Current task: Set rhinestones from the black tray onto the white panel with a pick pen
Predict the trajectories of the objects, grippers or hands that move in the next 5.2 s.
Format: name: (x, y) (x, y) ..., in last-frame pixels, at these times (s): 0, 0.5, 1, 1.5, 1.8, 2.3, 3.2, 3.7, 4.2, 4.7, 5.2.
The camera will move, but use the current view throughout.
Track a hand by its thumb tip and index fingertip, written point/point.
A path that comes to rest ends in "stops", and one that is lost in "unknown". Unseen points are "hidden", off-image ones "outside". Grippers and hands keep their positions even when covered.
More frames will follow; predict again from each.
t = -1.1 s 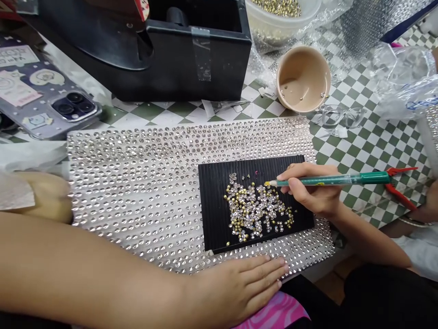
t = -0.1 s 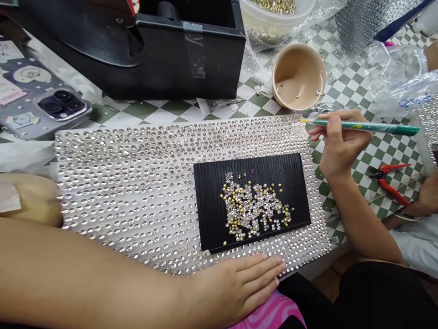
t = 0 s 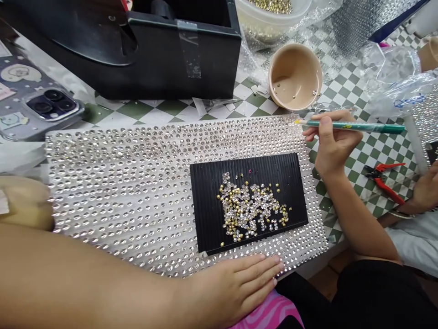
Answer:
green pick pen with yellow tip: (350, 126) (350, 127) (332, 183) (344, 156) (351, 135) (349, 135) (332, 178) (328, 183) (346, 126) (346, 128) (326, 187)
left hand: (255, 296)/(277, 284) (254, 298)/(275, 285) (253, 302)/(277, 288) (252, 302)/(276, 288) (252, 304)/(276, 289) (251, 306)/(276, 289) stops
right hand: (319, 112)/(312, 122) (317, 115)/(310, 123) (285, 184)/(277, 189) (312, 148)/(303, 151) (319, 121)/(308, 131) (320, 123)/(310, 130) (287, 176)/(280, 176) (274, 188)/(269, 187) (316, 119)/(312, 124) (316, 122)/(311, 127) (272, 190)/(268, 195)

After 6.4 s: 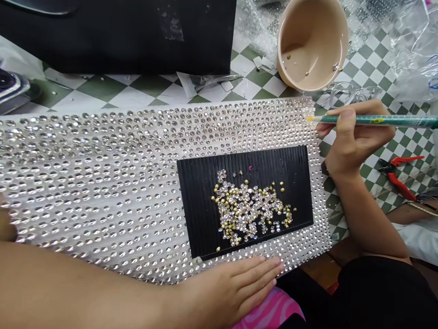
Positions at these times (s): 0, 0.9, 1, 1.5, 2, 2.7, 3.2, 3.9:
green pick pen with yellow tip: (375, 120) (356, 193) (355, 192) (357, 186) (354, 190) (354, 185) (353, 186) (380, 135)
right hand: (340, 104)/(327, 115) (293, 183)/(288, 195) (292, 182)/(286, 194) (297, 179)/(291, 190) (293, 183)/(286, 194) (294, 180)/(288, 188) (295, 180)/(289, 189) (356, 121)/(337, 127)

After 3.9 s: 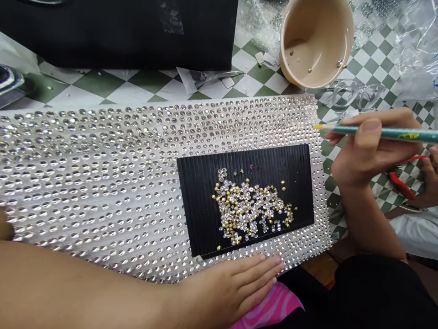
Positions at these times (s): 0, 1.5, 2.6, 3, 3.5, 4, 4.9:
green pick pen with yellow tip: (385, 133) (391, 121) (371, 168) (377, 164) (372, 182) (356, 203) (357, 202)
left hand: (246, 299)/(274, 285) (273, 291)/(299, 254) (253, 234)/(285, 212) (256, 221)/(278, 198) (251, 185)/(252, 184) (240, 169)/(244, 161) (230, 171)/(245, 163)
right hand: (361, 119)/(340, 125) (350, 106)/(331, 116) (314, 154)/(316, 141) (316, 155)/(307, 156) (301, 177)/(299, 176) (290, 189)/(290, 203) (292, 187)/(291, 200)

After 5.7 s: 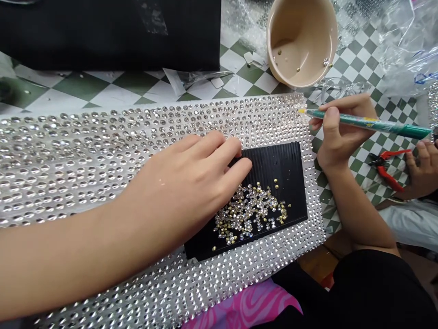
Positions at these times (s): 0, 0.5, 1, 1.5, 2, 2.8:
green pick pen with yellow tip: (364, 122) (370, 140) (343, 205) (355, 176) (367, 120) (368, 121)
left hand: (225, 178)/(239, 167) (219, 171)/(235, 166) (237, 190)/(244, 173) (218, 170)/(235, 165) (227, 182)/(244, 170) (221, 177)/(241, 167)
right hand: (328, 102)/(320, 112) (330, 127)/(323, 124) (283, 192)/(279, 206) (315, 160)/(305, 164) (333, 112)/(324, 110) (332, 114)/(323, 108)

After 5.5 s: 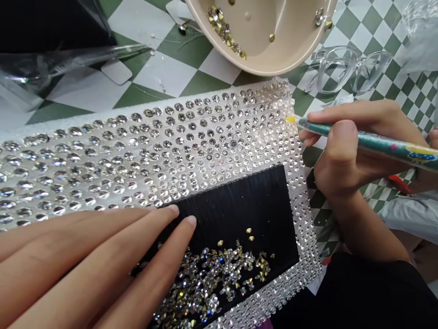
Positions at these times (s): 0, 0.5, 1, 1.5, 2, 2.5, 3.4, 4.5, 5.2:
green pick pen with yellow tip: (373, 143) (383, 138) hidden hidden hidden outside (341, 295) hidden (399, 217)
right hand: (331, 124)/(302, 122) (348, 107)/(321, 103) (357, 186)/(327, 198) (311, 203)/(294, 232) (268, 267)/(244, 276) (243, 278)/(217, 296) (260, 269)/(232, 280) (252, 280)/(221, 328) unknown

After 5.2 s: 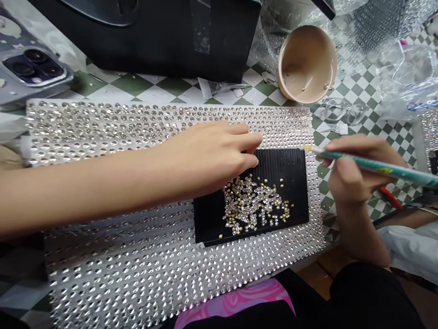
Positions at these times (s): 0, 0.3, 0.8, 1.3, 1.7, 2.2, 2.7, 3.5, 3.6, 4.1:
green pick pen with yellow tip: (357, 158) (365, 142) (362, 142) (362, 141) (362, 141) (370, 138) (358, 180) (325, 204) (326, 206) (328, 212)
left hand: (230, 153)/(244, 166) (224, 151)/(247, 164) (222, 151)/(247, 164) (225, 154)/(246, 165) (226, 153)/(247, 165) (226, 149)/(248, 163) (239, 154)/(240, 165) stops

